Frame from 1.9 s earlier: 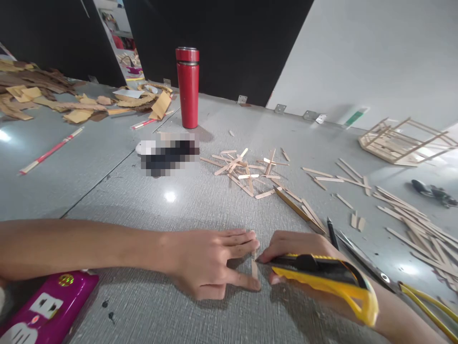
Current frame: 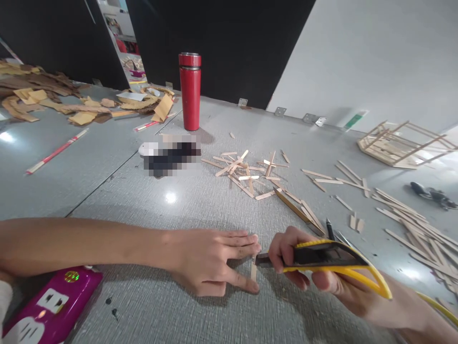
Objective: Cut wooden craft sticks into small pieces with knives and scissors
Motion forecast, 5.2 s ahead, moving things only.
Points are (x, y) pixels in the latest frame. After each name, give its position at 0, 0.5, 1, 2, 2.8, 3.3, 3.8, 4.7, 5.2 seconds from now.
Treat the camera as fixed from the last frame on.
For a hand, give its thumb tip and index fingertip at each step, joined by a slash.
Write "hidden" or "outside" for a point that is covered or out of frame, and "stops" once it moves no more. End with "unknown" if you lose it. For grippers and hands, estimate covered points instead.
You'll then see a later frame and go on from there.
yellow utility knife: (326, 260) (324, 266) (334, 283) (327, 333) (276, 267) (257, 244) (281, 266) (265, 251) (258, 243)
wooden craft stick: (254, 269) (254, 268) (254, 268) (255, 270) (252, 246) stops
left hand: (228, 284)/(258, 290) (229, 285)/(258, 289) (227, 287)/(258, 288) (228, 289)/(260, 290) (236, 288)/(264, 258) stops
right hand: (327, 290)/(289, 274) (309, 283)/(292, 290) (290, 271)/(282, 269) (301, 284)/(285, 314) (282, 269)/(257, 240) (277, 287)/(252, 244) (272, 262)/(256, 240) unknown

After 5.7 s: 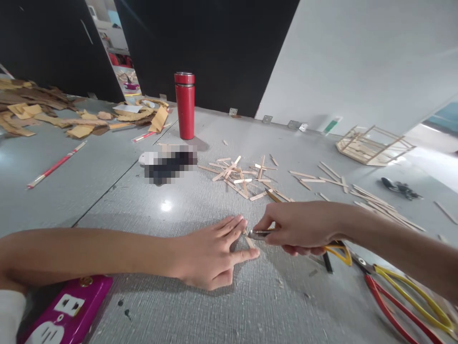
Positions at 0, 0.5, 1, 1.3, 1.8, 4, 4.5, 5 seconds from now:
yellow utility knife: (304, 244) (293, 244) (283, 243) (302, 254) (271, 246) (296, 236) stops
wooden craft stick: (250, 242) (250, 241) (250, 243) (250, 242) (250, 243) (348, 280) (357, 282) (242, 265)
slim gold and black craft knife: (278, 198) (278, 198) (278, 198) (278, 198) (278, 198) (278, 198) (278, 198) (297, 209)
right hand: (271, 239)/(274, 256) (289, 256)/(255, 243) (267, 243)/(266, 256) (268, 248)/(256, 247) (270, 249)/(267, 264) unknown

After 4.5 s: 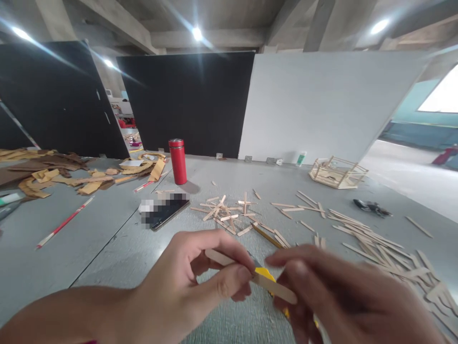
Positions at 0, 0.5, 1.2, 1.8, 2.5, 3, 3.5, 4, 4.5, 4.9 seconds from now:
wooden craft stick: (252, 276) (229, 303) (232, 281) (230, 275) (230, 276) (229, 276) (230, 277) (231, 279) (231, 278) (228, 282)
slim gold and black craft knife: (270, 237) (271, 239) (306, 276) (294, 263) (281, 285) (285, 293) (277, 285) (278, 292) (281, 292) (286, 292)
left hand: (255, 271)/(253, 273) (233, 309)/(234, 297) (219, 333)/(241, 302) (223, 317)/(241, 291) (223, 316)/(241, 289) (222, 313)/(240, 289) (219, 309)/(239, 289) (217, 310)/(240, 288) (217, 309)/(241, 288) (212, 306)/(237, 298)

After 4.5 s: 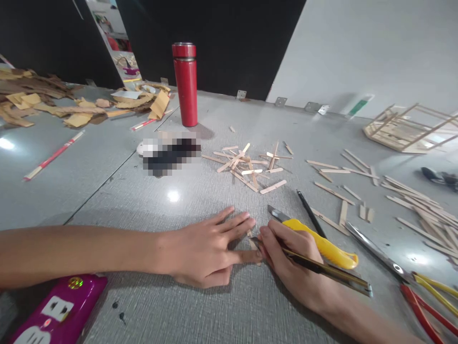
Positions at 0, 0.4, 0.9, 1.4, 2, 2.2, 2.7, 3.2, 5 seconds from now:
wooden craft stick: (253, 243) (249, 247) (252, 252) stops
slim gold and black craft knife: (316, 267) (322, 266) (322, 266) (321, 262) (318, 263) (309, 250) (314, 250) (314, 262) (277, 239)
left hand: (233, 270)/(266, 256) (228, 268)/(260, 265) (230, 270)/(261, 270) (231, 271)/(263, 271) (231, 270)/(261, 271) (232, 270)/(262, 271) (231, 269)/(262, 270) (230, 268)/(261, 270) (285, 269)/(276, 216)
right hand: (260, 229)/(277, 257) (264, 236)/(273, 254) (260, 238)/(272, 260) (257, 235)/(270, 257) (256, 239)/(279, 257) (254, 229)/(274, 252) (255, 229)/(275, 253) (254, 235)/(277, 255) (325, 256)/(306, 264)

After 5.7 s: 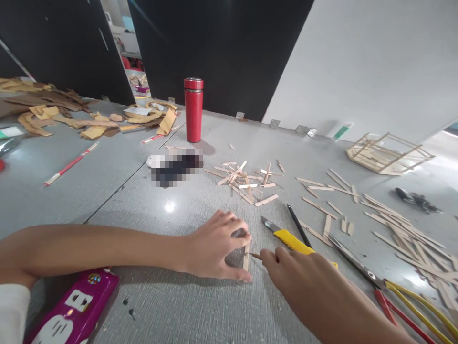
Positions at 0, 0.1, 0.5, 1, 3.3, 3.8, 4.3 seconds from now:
left hand: (253, 287)/(249, 247) (254, 284)/(250, 249) (230, 282)/(248, 271) (228, 278)/(251, 272) (228, 275)/(249, 271) stops
right hand: (299, 276)/(277, 278) (300, 277)/(271, 275) (289, 271)/(264, 268) (281, 261)/(263, 266) (261, 255)/(268, 272) (282, 256)/(272, 265) (279, 251)/(264, 255)

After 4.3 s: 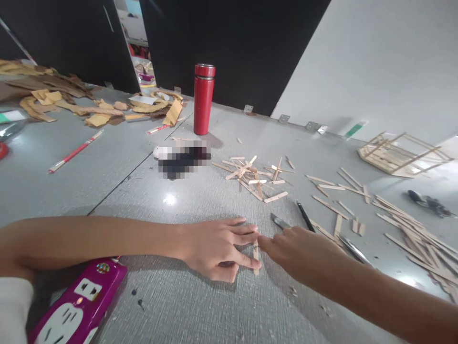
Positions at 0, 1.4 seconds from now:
wooden craft stick: (256, 251) (285, 225)
left hand: (238, 269)/(259, 267) (272, 225)/(272, 237)
right hand: (289, 249)/(273, 252) (301, 229)/(287, 239)

